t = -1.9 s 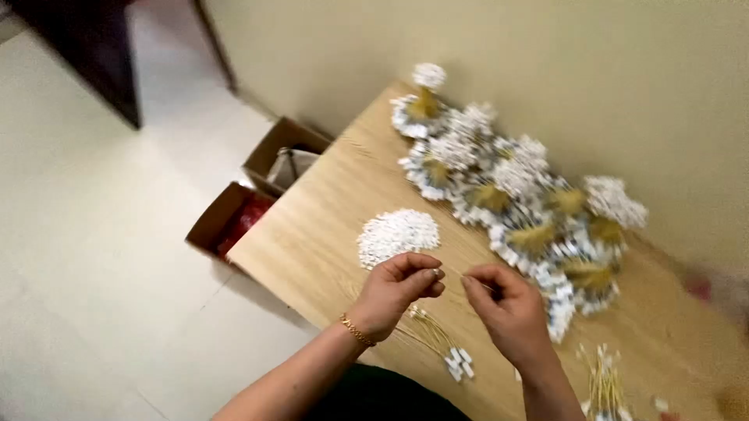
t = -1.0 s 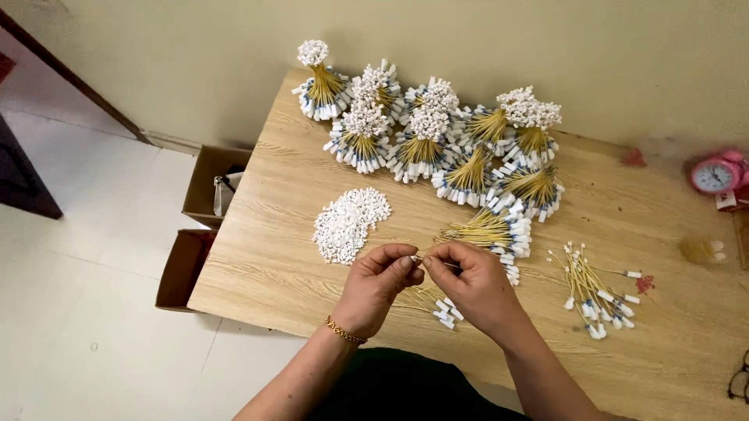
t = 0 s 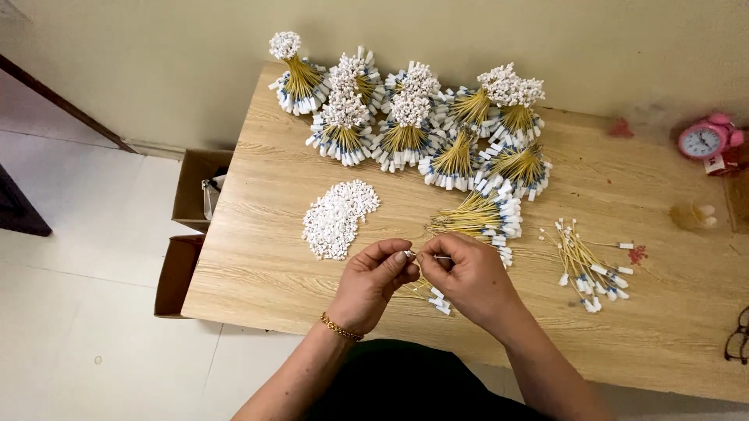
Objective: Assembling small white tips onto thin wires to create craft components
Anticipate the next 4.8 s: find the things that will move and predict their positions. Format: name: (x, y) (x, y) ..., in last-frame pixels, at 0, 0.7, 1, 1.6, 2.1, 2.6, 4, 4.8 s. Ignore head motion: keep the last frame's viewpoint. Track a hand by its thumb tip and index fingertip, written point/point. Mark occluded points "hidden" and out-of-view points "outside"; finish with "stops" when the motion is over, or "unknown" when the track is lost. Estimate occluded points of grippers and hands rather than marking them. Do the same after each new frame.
yellow wire with white and blue end: (434, 256) (426, 248) (427, 247) (431, 253) (430, 256) (420, 265) hidden hidden
yellow wire with white and blue end: hidden hidden hidden hidden hidden hidden (458, 253) (426, 290)
left hand: (403, 257)/(407, 246) (402, 250)/(407, 243) (402, 252)/(406, 244) (407, 256)/(412, 248) (409, 260)/(412, 253) (405, 265)/(408, 258) (417, 253)/(419, 253) (410, 294)/(408, 293)
right hand: (420, 256)/(422, 260) (440, 249)/(425, 243) (436, 259)/(426, 253) (433, 258)/(439, 264) (430, 259)/(436, 264) (418, 262)/(422, 266) (500, 266)/(501, 256) (419, 289)/(419, 291)

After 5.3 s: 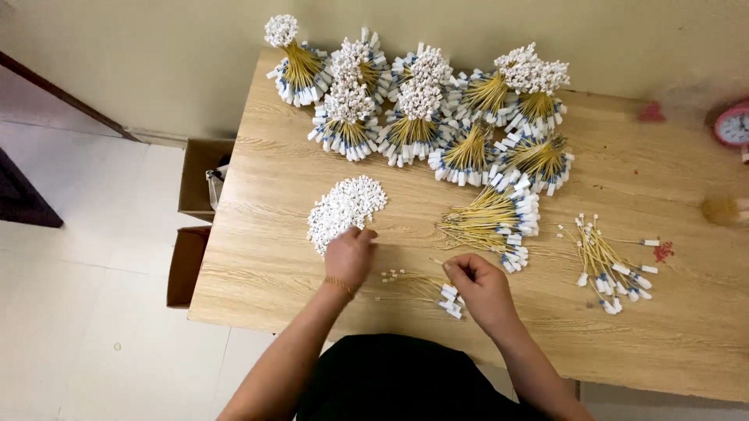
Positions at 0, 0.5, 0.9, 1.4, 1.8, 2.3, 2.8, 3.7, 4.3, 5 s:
yellow wire with white and blue end: (449, 268) (458, 261) (449, 249) (460, 255) (459, 260) (457, 256) (455, 257) (452, 256) stops
small white tip: hidden hidden (410, 227) (420, 242) stops
left hand: (379, 251)/(378, 239) (372, 226)/(368, 227) (405, 224)/(413, 219) (411, 240)/(424, 238) stops
right hand: (449, 268)/(447, 267) (451, 260)/(450, 259) (442, 253)/(441, 244) (449, 255)/(447, 254) (445, 257)/(443, 260) (445, 257)/(444, 262) (441, 255)/(441, 262) stops

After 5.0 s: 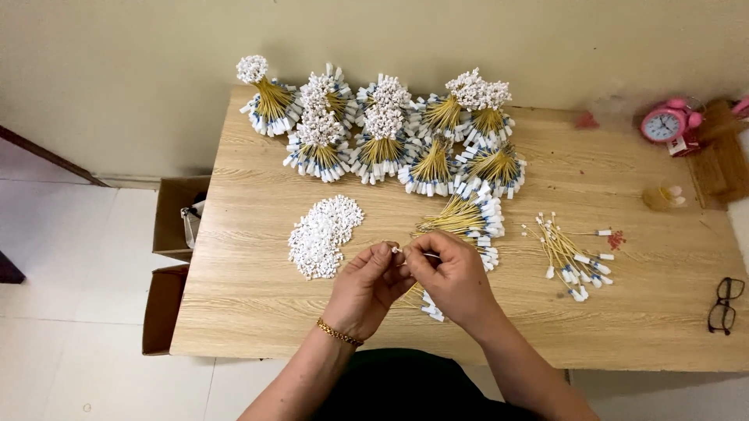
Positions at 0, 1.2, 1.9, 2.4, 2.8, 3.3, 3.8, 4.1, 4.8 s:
yellow wire with white and blue end: (419, 256) (419, 257) (410, 264) (412, 268) (411, 271) (407, 270) (417, 257) (411, 251) (451, 262)
small white tip: (394, 249) (397, 250) (395, 251) (393, 249) (397, 251) (399, 252) (397, 252) (396, 247) (429, 259)
left hand: (386, 248)/(397, 248) (388, 249)/(397, 249) (387, 248)/(397, 251) (385, 247)/(397, 249) (388, 248)/(399, 252) (390, 249)/(398, 253) (392, 251)/(398, 254) (389, 245)/(394, 246) (420, 257)/(427, 251)
right hand: (407, 251)/(408, 258) (408, 251)/(410, 259) (406, 254)/(409, 260) (410, 249)/(411, 256) (408, 253)/(411, 261) (408, 253)/(412, 258) (407, 255)/(406, 260) (431, 263)/(416, 258) (455, 270)/(456, 270)

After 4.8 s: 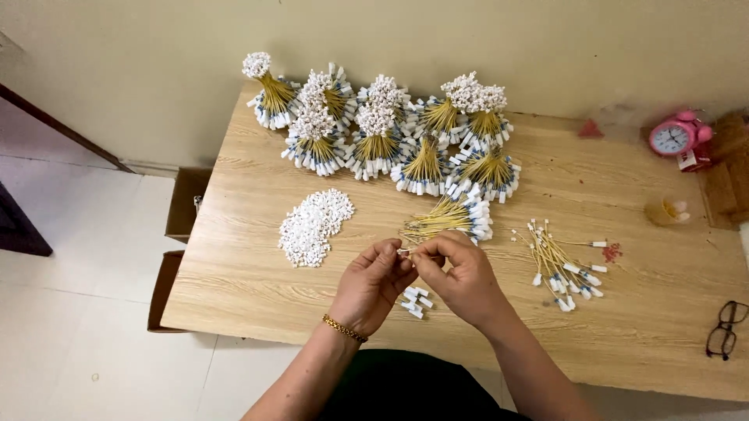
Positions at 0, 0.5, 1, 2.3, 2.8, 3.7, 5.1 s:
yellow wire with white and blue end: (415, 254) (433, 263) (434, 249) (407, 284) hidden hidden hidden
small white tip: (399, 251) (416, 260) (419, 249) hidden hidden hidden hidden
yellow wire with white and blue end: hidden hidden hidden (440, 248) (438, 234) (421, 253) (432, 249)
left hand: (390, 249)/(399, 244) (406, 256)/(415, 251) (410, 245)/(418, 241) (402, 296)/(403, 274) (417, 249)/(417, 230) (412, 257)/(414, 256) (341, 250)/(337, 247)
right hand: (411, 259)/(413, 259) (428, 266)/(430, 270) (428, 247)/(434, 253) (459, 261)/(468, 252) (457, 241)/(457, 230) (424, 249)/(417, 244) (425, 254)/(423, 251)

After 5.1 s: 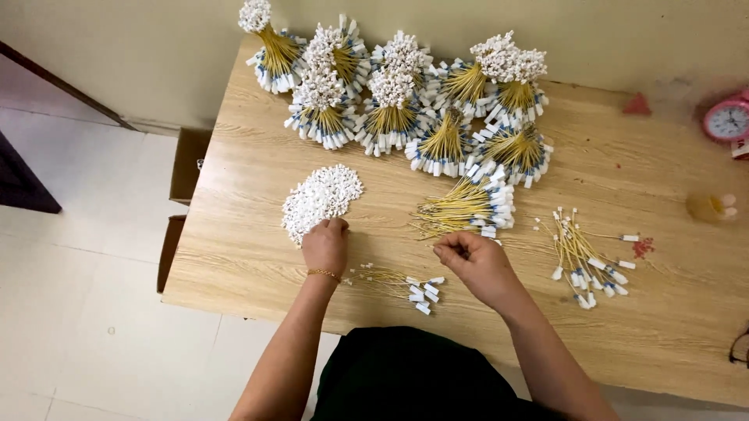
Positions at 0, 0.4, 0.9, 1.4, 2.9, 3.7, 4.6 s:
yellow wire with white and blue end: (447, 246) (443, 258) (456, 243) (449, 247) (443, 240) (429, 247) (409, 275)
small white tip: hidden hidden (413, 227) (428, 242) (422, 238) (417, 245) hidden
left hand: (346, 232)/(343, 229) (345, 234)/(343, 230) (416, 232)/(411, 223) (424, 243)/(426, 235) (418, 239)/(421, 232) (414, 246)/(415, 240) (399, 280)/(397, 274)
right hand: (439, 251)/(437, 246) (439, 261)/(437, 256) (443, 247)/(443, 240) (446, 249)/(445, 251) (438, 246)/(439, 248) (430, 247)/(431, 248) (459, 241)/(460, 236)

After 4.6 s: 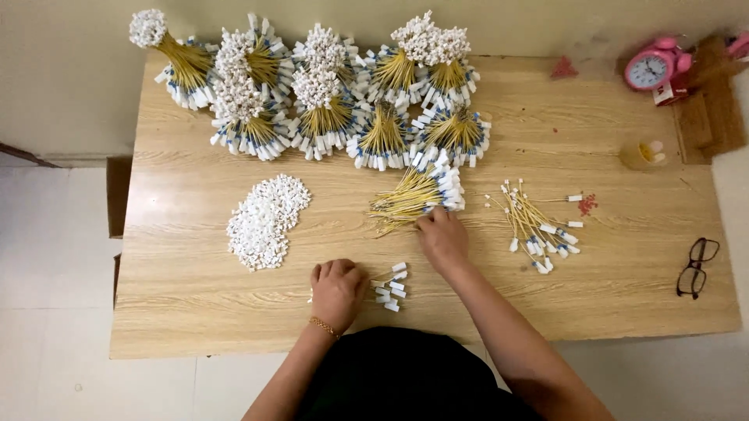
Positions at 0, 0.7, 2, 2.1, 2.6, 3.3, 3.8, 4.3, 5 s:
yellow wire with white and blue end: (407, 220) (391, 241) (378, 269) (378, 272) (391, 283) (398, 273) (403, 245) (400, 235) (399, 242)
small white tip: hidden hidden hidden hidden hidden hidden (385, 247) (376, 241) (371, 233)
left hand: (366, 283)/(363, 277) (390, 240)/(393, 232) (368, 272)/(369, 272) (368, 275)/(369, 277) (290, 258)/(284, 252) (305, 250)/(297, 250) (382, 253)/(383, 245) (373, 243)/(377, 236) (365, 236)/(373, 225)
right hand: (418, 232)/(419, 227) (410, 251)/(404, 230) (374, 275)/(372, 275) (373, 277)/(375, 279) (376, 265)/(378, 270) (382, 261)/(383, 262) (392, 252)/(392, 248) (400, 241)/(398, 240) (391, 241)/(393, 241)

